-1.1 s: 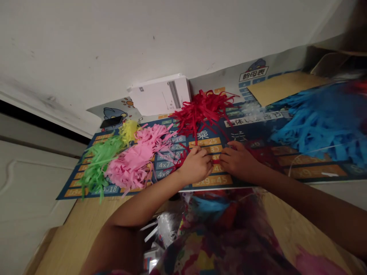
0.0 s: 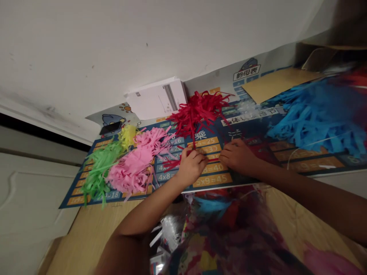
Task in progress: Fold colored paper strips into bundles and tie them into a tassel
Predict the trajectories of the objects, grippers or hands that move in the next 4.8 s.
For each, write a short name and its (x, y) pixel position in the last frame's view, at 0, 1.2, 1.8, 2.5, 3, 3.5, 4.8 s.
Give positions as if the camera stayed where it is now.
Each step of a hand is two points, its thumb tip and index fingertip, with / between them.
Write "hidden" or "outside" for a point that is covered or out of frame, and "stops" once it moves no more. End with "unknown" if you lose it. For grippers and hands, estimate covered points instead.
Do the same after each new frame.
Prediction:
red fringed paper tassel: (213, 160) (216, 162) (224, 198) (229, 214) (211, 203) (202, 198) (212, 196)
left hand: (207, 163)/(210, 162) (212, 164)/(212, 165) (224, 217)/(229, 211) (226, 196)/(231, 195) (210, 176)/(209, 180) (204, 175)/(206, 180) (218, 189)/(217, 186)
right hand: (222, 156)/(222, 160) (222, 160)/(222, 163) (232, 210)/(232, 215) (226, 192)/(228, 188) (230, 123)/(228, 123) (220, 152)/(218, 152) (224, 186)/(223, 181)

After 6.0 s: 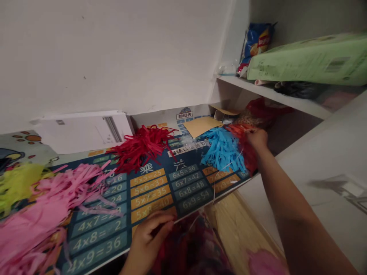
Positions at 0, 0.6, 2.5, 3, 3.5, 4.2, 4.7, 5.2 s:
red fringed paper tassel: (171, 241) (159, 245) (164, 263) stops
pink fringed paper tassel: (37, 218) (37, 218) (37, 218) (17, 240) (36, 225) (34, 223) (25, 228) (9, 232)
thin white string: (217, 174) (178, 199) hidden hidden hidden hidden hidden hidden
left hand: (172, 222)/(175, 221) (142, 231)/(143, 229) (60, 233)/(59, 231) (40, 250)/(40, 262) (40, 240)/(45, 240) (39, 235)/(43, 233) (32, 225)/(30, 228) outside
right hand: (245, 130)/(245, 134) (157, 228)/(159, 233) unknown

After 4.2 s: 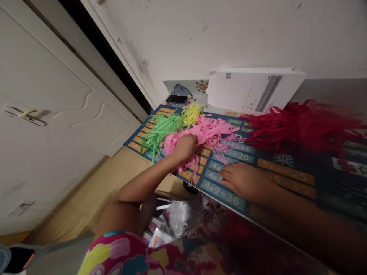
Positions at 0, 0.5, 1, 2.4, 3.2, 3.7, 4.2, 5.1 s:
pink fringed paper tassel: (197, 137) (196, 137) (192, 135) (339, 210) (307, 191) (305, 184) (303, 181) (313, 184)
left hand: (196, 145)/(196, 145) (197, 138)/(196, 138) (183, 125)/(182, 125) (308, 216)/(313, 216) (274, 180)/(273, 183) (275, 175)/(269, 176) (275, 172)/(268, 172) (285, 180)/(290, 178)
right hand: (221, 181)/(220, 178) (199, 156)/(200, 146) (196, 164)/(201, 152) outside (333, 198)/(323, 199) (320, 192)/(323, 198) (322, 191)/(323, 197) (322, 189)/(308, 182)

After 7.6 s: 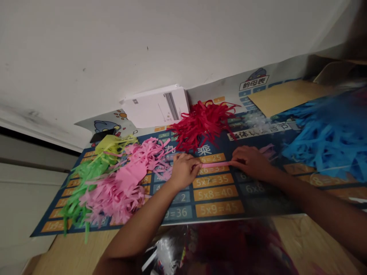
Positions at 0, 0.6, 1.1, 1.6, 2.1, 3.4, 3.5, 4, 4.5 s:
pink fringed paper tassel: (215, 164) (217, 164) (214, 163) (215, 165) (217, 165) (247, 263) (247, 262) (221, 246) (220, 252)
left hand: (201, 164)/(200, 166) (204, 166)/(206, 165) (208, 166)/(206, 164) (203, 168)/(204, 169) (205, 165)/(204, 164) (245, 235)/(247, 232) (246, 236)/(248, 232) (220, 209)/(219, 208) (230, 212)/(224, 211)
right hand: (229, 161)/(233, 164) (227, 161)/(228, 163) (221, 161)/(224, 161) (228, 163)/(230, 164) (228, 162)/(227, 161) (246, 232)/(245, 217) (245, 233)/(246, 219) (286, 135)/(283, 139) unknown

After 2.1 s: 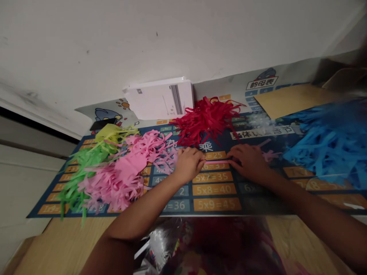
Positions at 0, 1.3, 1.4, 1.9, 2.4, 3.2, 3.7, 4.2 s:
pink fringed paper tassel: (217, 162) (243, 256) (242, 255) (219, 238) (216, 244) (218, 233) (225, 232) (220, 235)
left hand: (205, 161)/(204, 161) (243, 230)/(245, 227) (244, 231)/(246, 227) (220, 204)/(218, 203) (230, 208)/(223, 207) (226, 208)/(226, 212) (226, 217)/(229, 214) (225, 220)/(226, 216)
right hand: (229, 160)/(227, 159) (245, 227)/(244, 213) (244, 228)/(244, 216) (289, 138)/(286, 142) unknown

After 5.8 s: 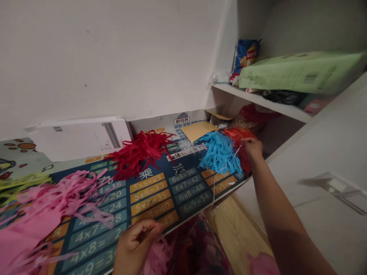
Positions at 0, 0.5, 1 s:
pink fringed paper tassel: (159, 252) outside outside
thin white string: (216, 175) (195, 202) (186, 215)
left hand: (159, 227)/(156, 235) (173, 236)/(175, 237) (143, 240)/(144, 235)
right hand: (242, 135)/(242, 143) (165, 219)/(169, 221) (161, 236)/(161, 241)

